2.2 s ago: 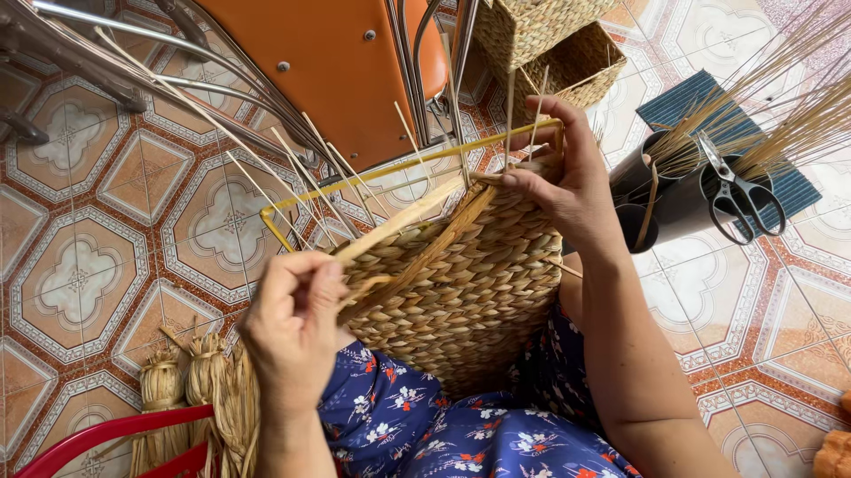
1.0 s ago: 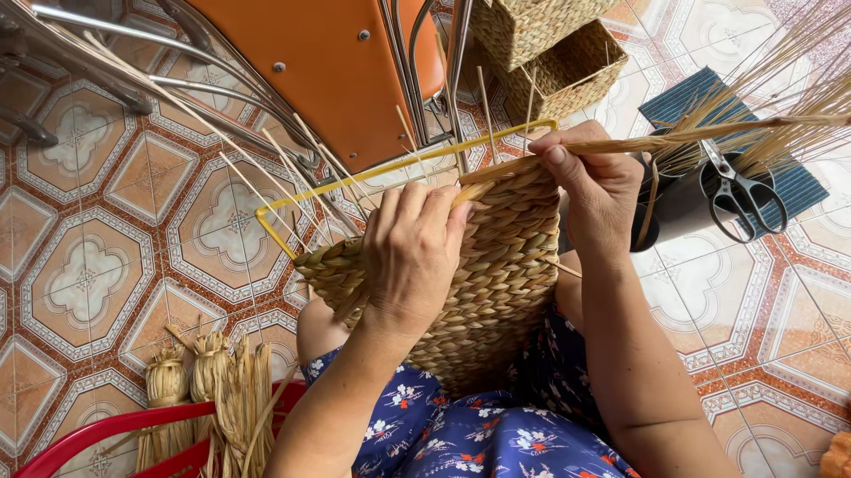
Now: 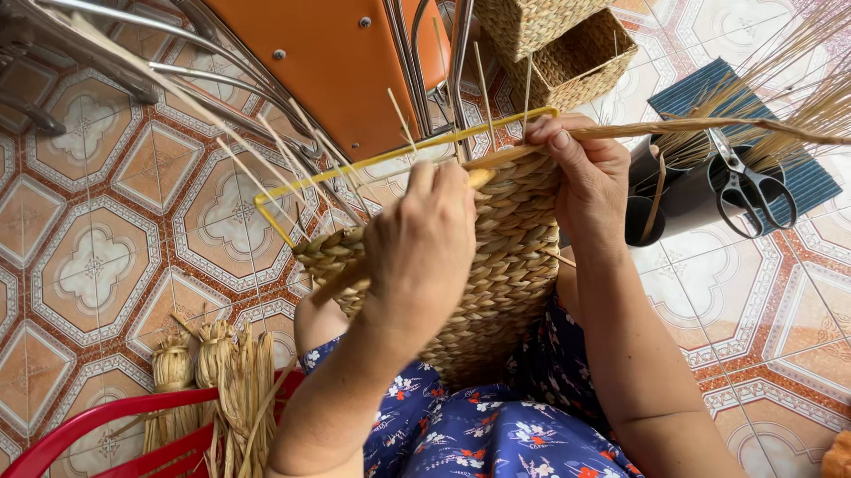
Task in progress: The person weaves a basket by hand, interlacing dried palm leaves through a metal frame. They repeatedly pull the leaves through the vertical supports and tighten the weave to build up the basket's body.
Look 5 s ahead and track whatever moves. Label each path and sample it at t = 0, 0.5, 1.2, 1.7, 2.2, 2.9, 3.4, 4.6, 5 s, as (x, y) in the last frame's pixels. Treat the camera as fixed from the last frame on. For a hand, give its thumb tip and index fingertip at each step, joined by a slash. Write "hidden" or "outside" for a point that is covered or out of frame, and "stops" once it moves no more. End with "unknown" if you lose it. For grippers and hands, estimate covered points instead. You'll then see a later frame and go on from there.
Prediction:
woven basket on yellow metal frame: (476, 272) (464, 267) (465, 264) (462, 259) (465, 258) (469, 262) (467, 262) (458, 267) (456, 267)
wide pale dried leaf strand: (343, 279) (344, 274) (358, 277) (442, 173) (463, 148) hidden hidden (577, 78) (598, 81)
long tan dried leaf strand: (658, 127) (659, 135) (652, 153) (645, 168) (645, 168) (651, 95) (655, 147) (614, 175) (608, 175)
left hand: (472, 189)/(453, 187) (448, 180)/(433, 174) (448, 176)/(441, 177) (443, 202)/(435, 195) (455, 191)/(452, 174) (475, 151)/(465, 152) (483, 152)/(474, 152) (479, 156)/(472, 156) (476, 153)/(472, 154)
right hand: (557, 138)/(546, 137) (556, 147)/(545, 145) (460, 165)/(429, 163) (460, 178)/(437, 162) (470, 134)/(469, 127) (492, 142)/(466, 123) (480, 167)/(463, 145) (626, 17)/outside (675, 16)/outside

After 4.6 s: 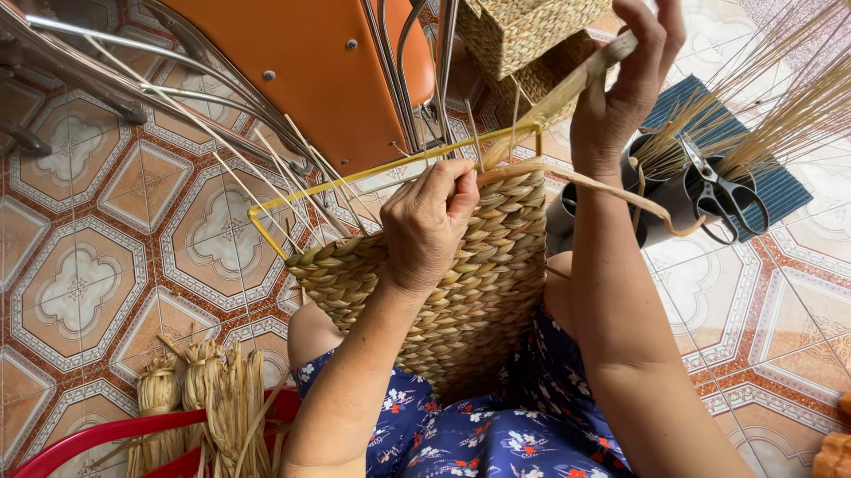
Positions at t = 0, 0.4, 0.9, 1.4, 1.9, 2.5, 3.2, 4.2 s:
woven basket on yellow metal frame: (452, 279) (451, 279) (451, 282) (444, 294) (440, 289) (438, 298) (443, 293) (440, 288)
wide pale dried leaf strand: (558, 96) (580, 96) (528, 112) (478, 180) (497, 182) (563, 175) (492, 180) (527, 212)
long tan dried leaf strand: (598, 186) (592, 186) (596, 212) (544, 237) (545, 238) (540, 235) (599, 104) (521, 163)
left hand: (469, 171)/(462, 171) (466, 168)/(462, 169) (476, 193)/(456, 180) (442, 207)/(446, 195) (458, 184)/(457, 155) (470, 178)/(467, 171) (475, 162)/(471, 161) (485, 176)/(489, 161)
right hand: (601, 38)/(610, 21) (647, 36)/(648, 19) (626, 75)/(621, 59) (475, 178)/(471, 152) (540, 209)/(516, 187) (618, 242)/(626, 207) (502, 208)/(494, 192) (542, 161)/(551, 150)

